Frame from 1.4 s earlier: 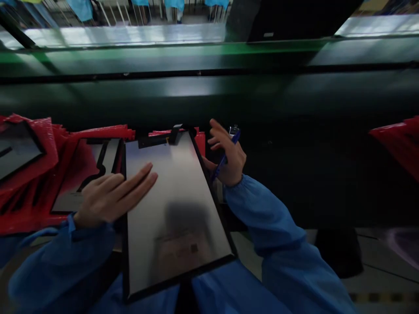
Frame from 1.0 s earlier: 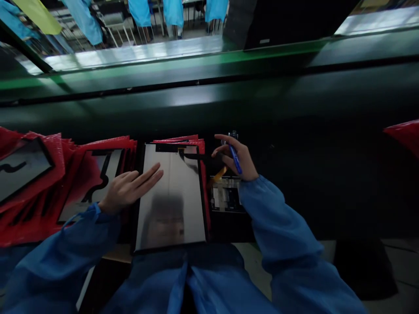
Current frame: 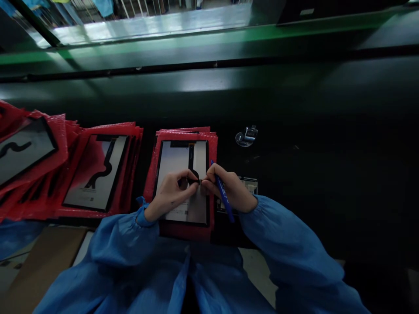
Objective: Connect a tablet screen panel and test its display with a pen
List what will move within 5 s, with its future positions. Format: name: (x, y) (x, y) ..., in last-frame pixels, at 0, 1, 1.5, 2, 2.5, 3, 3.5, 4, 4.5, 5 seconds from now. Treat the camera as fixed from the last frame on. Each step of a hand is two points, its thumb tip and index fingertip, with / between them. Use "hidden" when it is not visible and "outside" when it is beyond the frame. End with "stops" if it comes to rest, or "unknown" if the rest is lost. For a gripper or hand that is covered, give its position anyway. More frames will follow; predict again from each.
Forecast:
tablet screen panel: (183, 181) (175, 184) (120, 178) (101, 178) (98, 161) stops
blue pen: (223, 194) (229, 183) (225, 183) (223, 183) (223, 183) (229, 179) (224, 181) (242, 204) (204, 195) (203, 201)
red bubble-wrap sleeve: (182, 188) (172, 192) (117, 183) (101, 182) (97, 165) stops
orange flex cable: (204, 182) (207, 175) (204, 177) (200, 178) (201, 178) (213, 186) (204, 175) (178, 191) (177, 180) (176, 185)
left hand: (196, 183)/(195, 183) (143, 178)/(144, 183) (93, 173)/(93, 177) (74, 169)/(69, 176) (40, 157)/(42, 159) (111, 183)/(101, 173) (100, 203)/(103, 193) (142, 162)/(148, 163) (175, 147)/(175, 163) (172, 145)/(183, 158)
right hand: (199, 182)/(213, 182) (207, 172)/(221, 176) (203, 172)/(218, 177) (201, 173)/(214, 178) (203, 173)/(212, 179) (209, 168)/(217, 169) (205, 172)/(210, 170) (232, 173)/(221, 159) (172, 186)/(184, 197) (176, 190)/(185, 200)

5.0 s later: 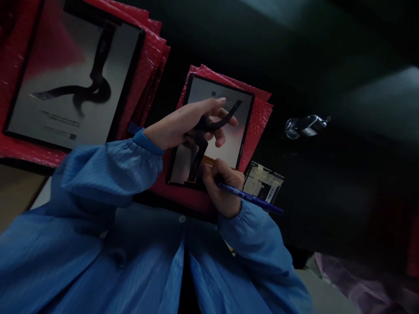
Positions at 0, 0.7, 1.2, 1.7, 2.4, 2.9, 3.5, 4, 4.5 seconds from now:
tablet screen panel: (209, 135) (214, 139) (222, 141) (220, 137) stops
blue pen: (250, 197) (262, 183) (292, 178) (283, 182) (277, 179) (276, 179) (280, 179) (278, 180) (284, 181)
orange flex cable: (208, 161) (219, 166) (261, 153) (249, 159) (248, 156) (247, 156) (250, 157) (248, 158) (252, 160)
left hand: (227, 98)/(234, 127) (230, 103)/(224, 126) (247, 128)/(233, 144) (245, 153)/(234, 161) (244, 157)/(236, 163) (246, 152)/(241, 159) (245, 156)/(240, 163) (246, 159)/(241, 166) (247, 139)/(233, 149)
right hand: (206, 168)/(218, 185) (234, 179)/(249, 173) (265, 154)/(277, 162) (246, 160)/(264, 167) (246, 158)/(263, 166) (245, 159)/(263, 167) (247, 158)/(265, 168) (245, 160)/(264, 168) (248, 160)/(271, 170)

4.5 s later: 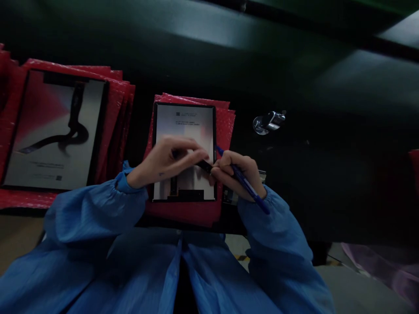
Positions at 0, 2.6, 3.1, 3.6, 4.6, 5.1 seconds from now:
tablet screen panel: (185, 152) hidden hidden (199, 141) (202, 144) (202, 146)
blue pen: (243, 180) (270, 194) (265, 192) (281, 158) (289, 176) (277, 113)
right hand: (211, 168)/(232, 172) (261, 176)/(254, 172) (258, 175)/(251, 170) (278, 128)/(264, 122) (270, 139)/(266, 133) (264, 81)/(258, 98)

